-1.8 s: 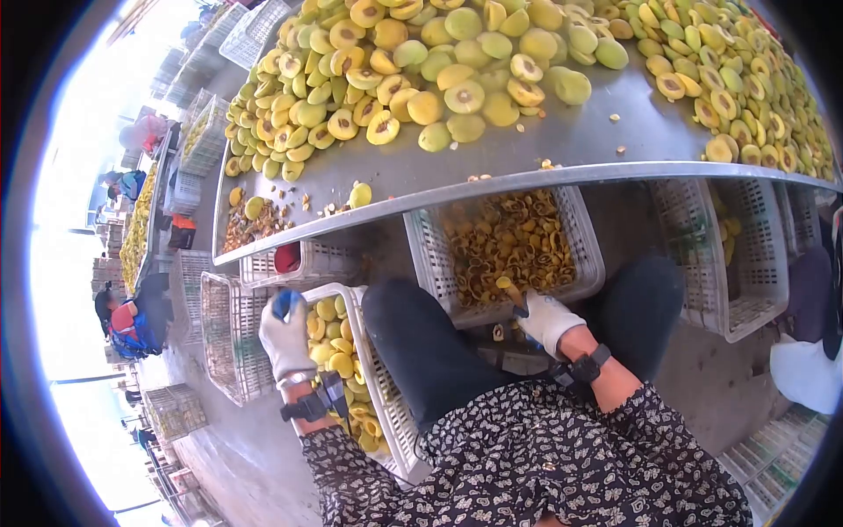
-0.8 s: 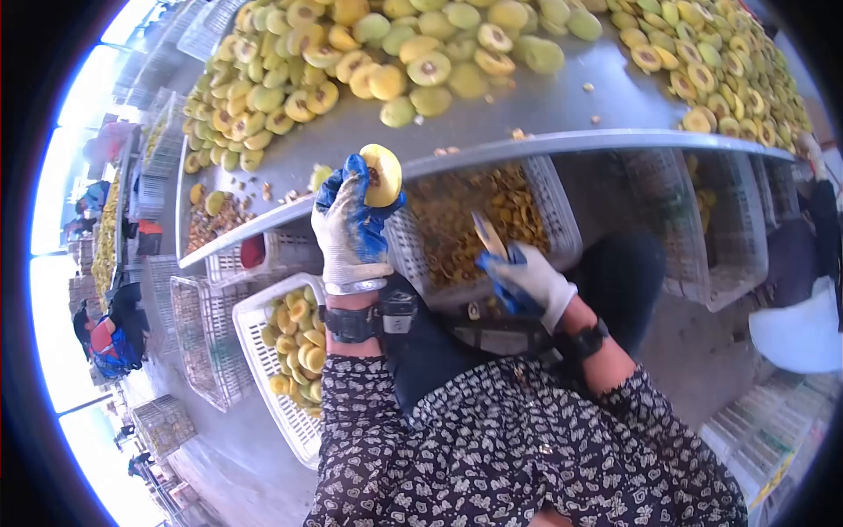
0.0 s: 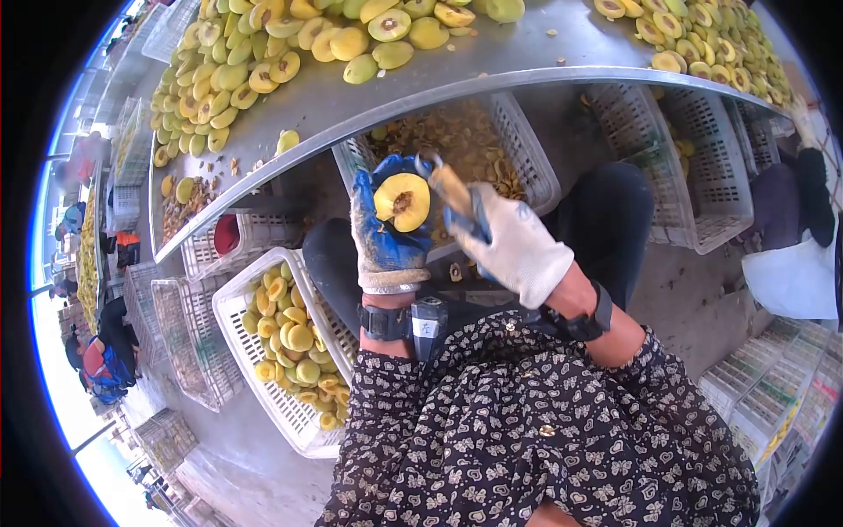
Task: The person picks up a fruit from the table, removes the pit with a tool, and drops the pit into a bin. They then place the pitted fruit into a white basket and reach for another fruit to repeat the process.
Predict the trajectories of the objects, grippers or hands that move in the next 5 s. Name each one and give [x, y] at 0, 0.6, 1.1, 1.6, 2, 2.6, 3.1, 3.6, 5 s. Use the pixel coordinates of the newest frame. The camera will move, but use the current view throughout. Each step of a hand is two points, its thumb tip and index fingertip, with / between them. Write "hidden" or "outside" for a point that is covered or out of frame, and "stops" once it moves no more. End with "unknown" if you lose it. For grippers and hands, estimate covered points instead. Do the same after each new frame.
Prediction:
wooden-handled pitting tool: [449, 187] [435, 236] [429, 244] [427, 249] [433, 247] [460, 186] [466, 216] [464, 204] [447, 159]
yellow peach half: [402, 202] [424, 211] [418, 218] [416, 225] [428, 222] [384, 186] hidden hidden hidden
yellow peach half: [261, 78] [261, 78] [261, 78] [261, 78] [261, 78] [261, 78] [261, 78] [265, 72] [399, 189]
left hand: [360, 177]/[397, 160] [391, 175]/[416, 173] [382, 185]/[408, 182] [385, 189]/[417, 197] [407, 176]/[432, 195] [336, 163]/[381, 150] [228, 261]/[221, 261] [276, 71]/[258, 70] [384, 180]/[394, 154]
right hand: [454, 226]/[471, 209] [443, 273]/[459, 263] [439, 272]/[448, 261] [432, 279]/[439, 273] [441, 267]/[434, 280] [459, 216]/[462, 218] [469, 233]/[477, 232] [466, 222]/[471, 222] [440, 203]/[452, 202]

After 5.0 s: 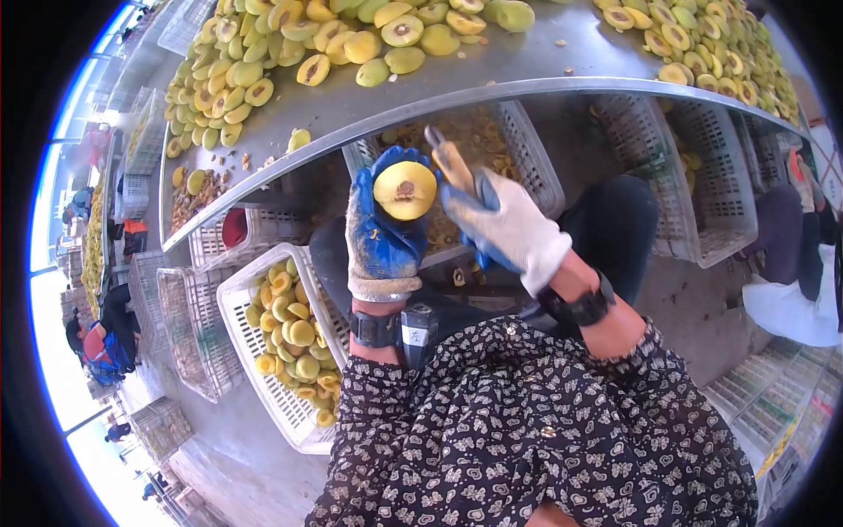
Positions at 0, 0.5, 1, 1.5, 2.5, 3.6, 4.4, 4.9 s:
wooden-handled pitting tool: [452, 163] [431, 205] [425, 225] [437, 255] [427, 249] [448, 205] [471, 206] [474, 188]
yellow peach half: [404, 191] [401, 203] [401, 217] [418, 232] [411, 225] [359, 203] hidden hidden
yellow peach half: [312, 70] [312, 70] [312, 70] [312, 70] [312, 70] [312, 70] [312, 70] [292, 104]
left hand: [390, 181]/[401, 156] [368, 200]/[389, 172] [357, 199]/[394, 180] [393, 192]/[422, 202] [392, 196]/[410, 197] [318, 177]/[348, 170] [302, 66]/[285, 67] [273, 98]/[294, 91]
right hand: [443, 206]/[455, 205] [424, 236]/[436, 244] [446, 259]/[454, 245] [438, 287]/[446, 290] [425, 276]/[430, 280] [448, 240]/[452, 241] [477, 227]/[467, 198] [470, 215]/[478, 213]

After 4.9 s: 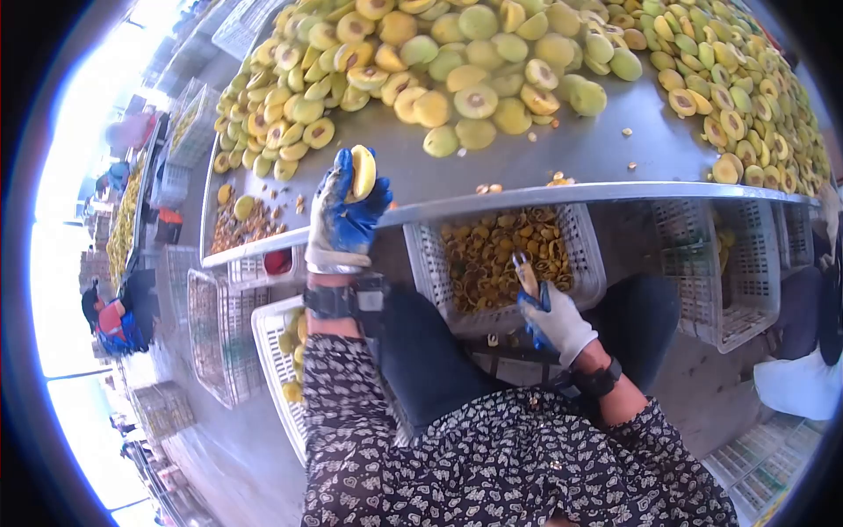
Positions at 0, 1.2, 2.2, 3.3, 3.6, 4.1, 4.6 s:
wooden-handled pitting tool: [527, 277] [475, 334] [473, 353] [533, 300] [522, 301] [529, 296] [477, 293]
yellow peach half: [361, 173] [459, 316] [468, 323] [302, 361] hidden hidden hidden
yellow peach half: [431, 108] [431, 108] [431, 108] [431, 108] [431, 108] [413, 112] [423, 266]
left hand: [342, 165]/[364, 158] [424, 276]/[460, 278] [456, 278]/[476, 292] [282, 336]/[284, 328] [359, 174]/[347, 157] [430, 119]/[410, 102] [375, 251]/[417, 226]
right hand: [520, 304]/[527, 300] [484, 370]/[491, 355] [472, 375]/[471, 378] [537, 317]/[544, 306] [528, 325]/[523, 296] [535, 321]/[531, 296] [479, 330]/[491, 316]

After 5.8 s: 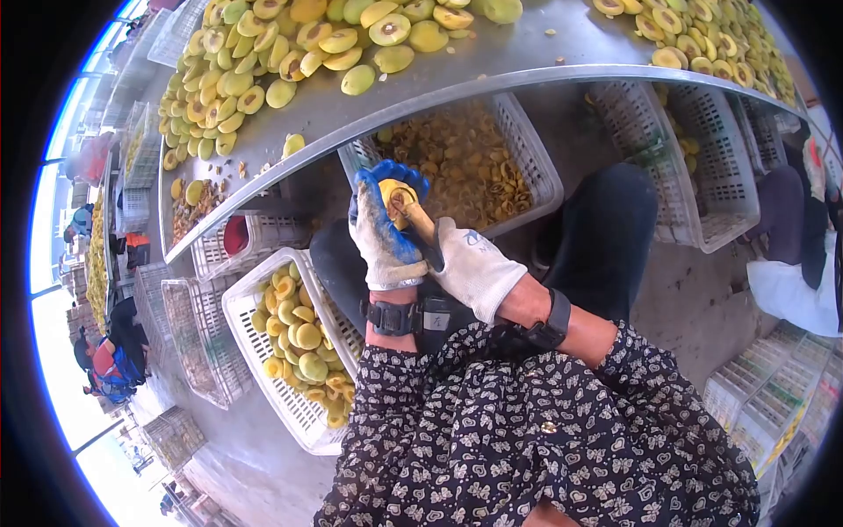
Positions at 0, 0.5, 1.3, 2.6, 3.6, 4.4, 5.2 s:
wooden-handled pitting tool: [420, 220] [425, 242] [428, 249] [441, 250] [493, 221] [474, 206] [429, 186]
yellow peach half: [398, 200] [409, 218] [412, 224] [432, 229] [282, 260] hidden hidden
yellow peach half: [292, 66] [292, 66] [292, 66] [292, 66] [292, 66] [313, 72] [393, 197]
left hand: [359, 179]/[389, 167] [381, 184]/[408, 187] [391, 185]/[416, 196] [445, 195]/[448, 218] [246, 240]/[267, 230] [320, 69]/[313, 60] [352, 191]/[389, 164]
right hand: [434, 255]/[444, 244] [426, 276]/[435, 276] [425, 277]/[430, 281] [458, 263]/[448, 286] [506, 242]/[504, 230] [480, 228]/[477, 207] [419, 212]/[426, 225]

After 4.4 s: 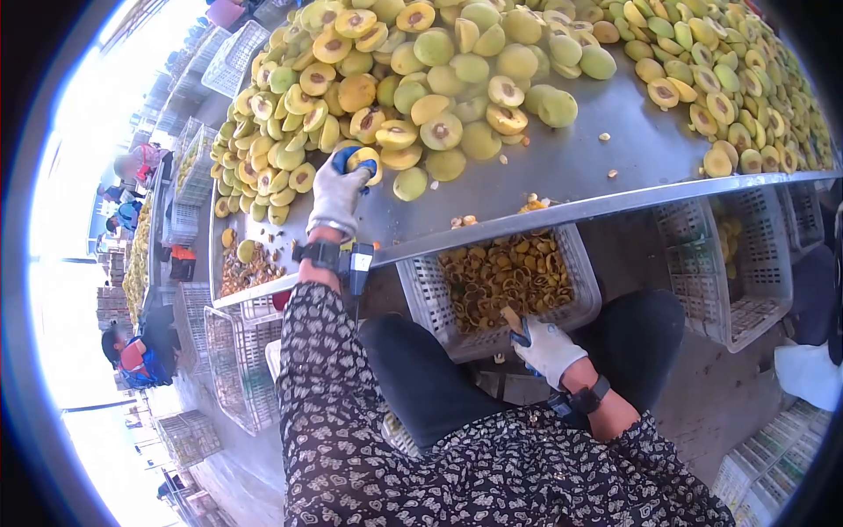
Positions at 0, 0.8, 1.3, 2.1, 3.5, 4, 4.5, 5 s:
wooden-handled pitting tool: [514, 320] [471, 327] [462, 357] [472, 380] [476, 386] [473, 376] [468, 367] [478, 362]
yellow peach half: [365, 165] [438, 326] [442, 339] [461, 353] [468, 355] [468, 348] [468, 338] [475, 331]
left hand: [372, 166]/[364, 151] [400, 321]/[436, 295] [398, 321]/[437, 309] [444, 320]/[464, 330] [454, 323]/[471, 326] [446, 317]/[464, 318] [450, 313]/[462, 309] [452, 303]/[468, 298]
right hand: [516, 344]/[517, 320] [459, 350]/[465, 357] [474, 392]/[484, 368] [469, 410]/[472, 406] [477, 402]/[475, 414] [479, 395]/[470, 410] [483, 377]/[459, 397] [487, 375]/[474, 395]

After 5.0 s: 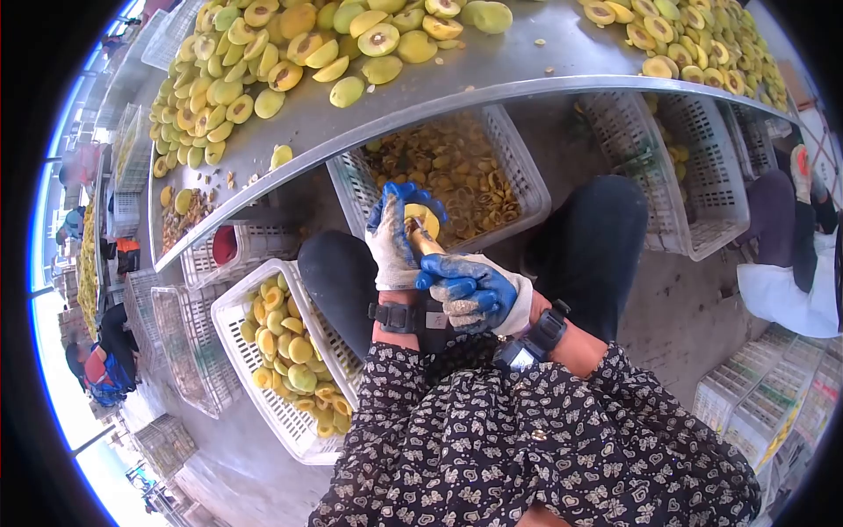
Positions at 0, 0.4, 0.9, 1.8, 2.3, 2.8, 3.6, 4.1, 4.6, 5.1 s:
wooden-handled pitting tool: [427, 245] [447, 265] [463, 257] [474, 230] [478, 219] [476, 200] [418, 198] [425, 204] [416, 245] [424, 246]
yellow peach half: [420, 223] [435, 246] [440, 250] [266, 307] hidden hidden hidden hidden hidden hidden
large orange-yellow peach half: [298, 20] [298, 20] [298, 20] [298, 20] [298, 20] [242, 92] [344, 223] [359, 233] [374, 237] [390, 243]
left hand: [394, 190]/[410, 188] [433, 209]/[439, 217] [445, 209]/[451, 211] [256, 288]/[256, 276] [284, 145]/[266, 135] [272, 124]/[270, 117] [363, 207]/[366, 176] [354, 211]/[376, 190] [360, 206]/[380, 197] [371, 205]/[390, 203]
right hand: [439, 261]/[428, 284] [459, 280]/[452, 293] [476, 276]/[475, 286] [498, 242]/[498, 231] [489, 234]/[495, 221] [480, 226]/[486, 212] [410, 235]/[424, 233] [430, 243]/[443, 228] [427, 278]/[446, 261] [440, 283]/[448, 268]

